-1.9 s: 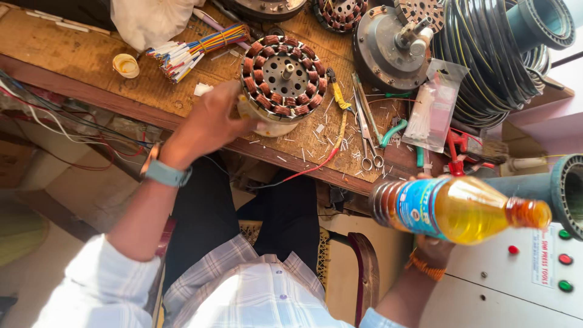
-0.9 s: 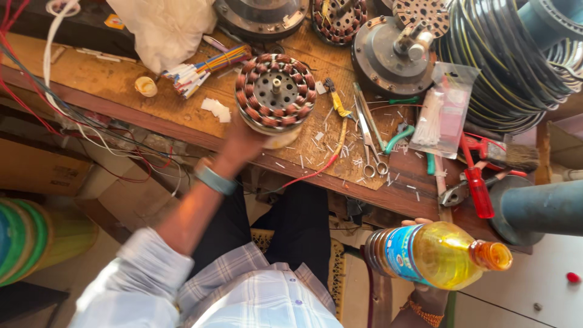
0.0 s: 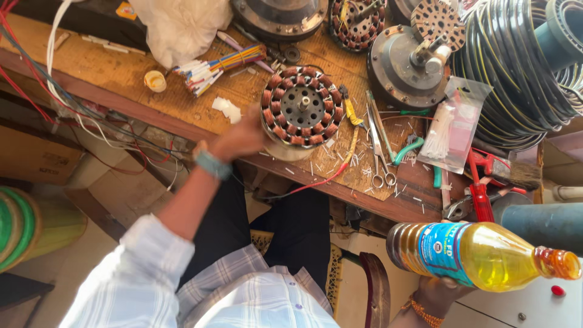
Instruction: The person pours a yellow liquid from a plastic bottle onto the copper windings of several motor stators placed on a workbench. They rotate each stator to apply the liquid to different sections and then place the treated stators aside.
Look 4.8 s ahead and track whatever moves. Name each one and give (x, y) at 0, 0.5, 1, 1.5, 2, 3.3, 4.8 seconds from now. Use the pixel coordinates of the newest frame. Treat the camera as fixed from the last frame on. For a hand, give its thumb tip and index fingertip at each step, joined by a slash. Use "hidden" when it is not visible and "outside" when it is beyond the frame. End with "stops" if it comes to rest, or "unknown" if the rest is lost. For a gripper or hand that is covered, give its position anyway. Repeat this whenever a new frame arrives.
plastic bottle of yellow liquid with blue label: (469, 254) (467, 241) (500, 156) (382, 77) (369, 78) (408, 117) (403, 85)
copper-wound motor stator with dark core: (302, 106) (308, 115) (311, 114) (311, 124) (314, 130) stops
cream plastic spool stand: (288, 148) (290, 155) (281, 143) (276, 133) stops
left hand: (292, 138)/(297, 116) (302, 145)/(302, 126) (304, 152)/(294, 123) (296, 159)/(285, 127) (297, 164)/(281, 124) (296, 162)/(279, 124) (295, 166)/(282, 130)
right hand: (442, 294)/(480, 238) (450, 283)/(491, 227) (466, 195)/(544, 123) (400, 116)/(382, 39) (390, 116)/(366, 42) (434, 150)/(405, 82) (427, 112)/(392, 53)

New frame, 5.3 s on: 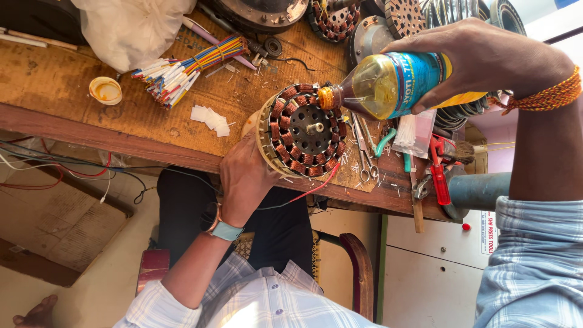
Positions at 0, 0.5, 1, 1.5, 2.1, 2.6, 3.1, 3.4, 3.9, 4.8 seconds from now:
plastic bottle of yellow liquid with blue label: (396, 85) (388, 82) (376, 74) (385, 69) (404, 83) (414, 103) (420, 128) (418, 134) (415, 117) (411, 111)
right hand: (418, 111)/(386, 53) (407, 110)/(374, 51) (403, 104)/(360, 37) (409, 98)/(375, 34) (424, 112)/(394, 52) (432, 130)/(405, 67) (433, 156)/(406, 95) (433, 163)/(407, 101) (433, 143)/(405, 87) (431, 135)/(400, 79)

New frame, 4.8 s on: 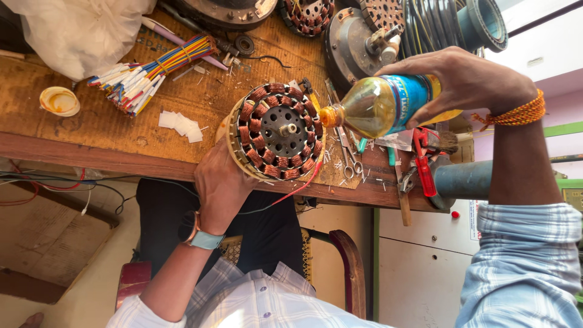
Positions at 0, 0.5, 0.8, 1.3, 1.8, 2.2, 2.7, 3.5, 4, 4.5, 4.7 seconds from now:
plastic bottle of yellow liquid with blue label: (390, 105) (383, 85) (379, 77) (366, 66) (352, 62) (375, 75) (379, 148) (433, 172) (431, 164) stops
copper-wound motor stator with dark core: (280, 131) (283, 132) (285, 132) (287, 133) (291, 133) (288, 131) (270, 127) (277, 129) (273, 128) (253, 96) outside
cream plastic spool stand: (230, 139) (233, 139) (234, 139) (237, 140) (241, 140) (239, 138) (224, 145) (278, 157) stops
left hand: (264, 166)/(246, 136) (263, 169)/(247, 138) (263, 169)/(248, 138) (265, 171)/(250, 138) (270, 171)/(250, 136) (268, 167)/(248, 133) (261, 164)/(242, 137) (210, 166)/(215, 157) (268, 129)/(255, 106) (250, 85)/(240, 61) outside
right hand: (411, 129)/(377, 73) (407, 110)/(372, 53) (401, 102)/(367, 45) (393, 92)/(355, 35) (382, 87)/(336, 25) (398, 99)/(364, 41) (394, 170)/(369, 116) (409, 185)/(462, 179) (396, 222)/(403, 217) (407, 231)/(412, 225) (407, 230)/(402, 220)

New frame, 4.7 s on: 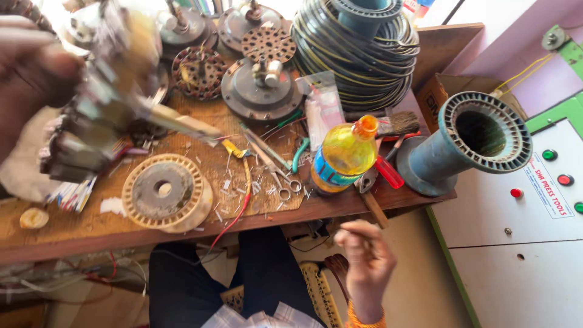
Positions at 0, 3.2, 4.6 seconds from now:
copper-wound motor stator with dark core: (105, 96) hidden outside
copper-wound motor stator with light core: (199, 72) (199, 72) (175, 41)
left hand: (83, 87)/(76, 82) (221, 282)/(230, 273) (176, 314)/(175, 300)
right hand: (349, 234)/(346, 225) (382, 109)/(382, 118) (221, 12)/(224, 17)

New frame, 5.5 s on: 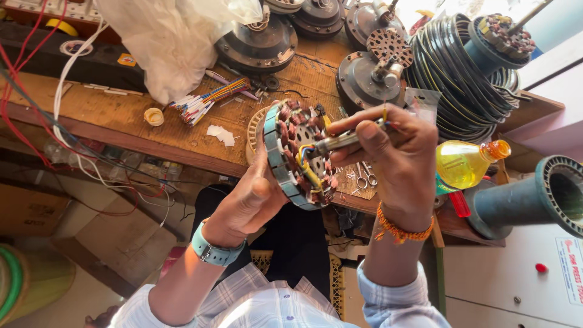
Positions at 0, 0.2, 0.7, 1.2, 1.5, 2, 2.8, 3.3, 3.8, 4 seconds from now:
copper-wound motor stator with light core: (301, 155) (298, 164) (306, 178) (265, 166) (269, 162) (264, 157) (267, 103) (270, 114) (285, 120) (292, 118)
left hand: (252, 188)/(283, 109) (266, 184)/(291, 126) (295, 213)/(279, 129) (284, 215)/(237, 112) (286, 196)/(237, 107) (286, 200)/(243, 108) (271, 154)/(273, 46) (271, 163)/(275, 73) (273, 168)/(294, 80) (278, 165)/(302, 79)
right hand: (366, 120)/(347, 121) (357, 130)/(341, 131) (370, 169)/(377, 161) (321, 179)/(323, 170) (331, 171)/(333, 168) (325, 167)/(317, 168) (351, 164)/(346, 166) stops

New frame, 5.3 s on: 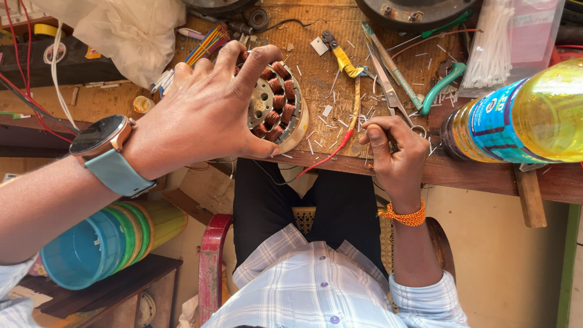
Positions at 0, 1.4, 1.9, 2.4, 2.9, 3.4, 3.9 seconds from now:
plastic bottle of yellow liquid with blue label: (521, 118) (576, 101) outside (402, 123) (372, 124) (383, 123) (391, 123)
copper-wound motor stator with light core: (264, 98) (252, 99) stops
left hand: (270, 156)/(274, 50) (314, 230)/(316, 219) (346, 229)/(347, 221) (341, 223)/(342, 212) stops
right hand: (368, 124)/(366, 125) (523, 134)/outside (517, 144)/outside (401, 182)/(375, 69) (376, 184)/(348, 73) (389, 183)/(359, 76) (394, 179)/(368, 74)

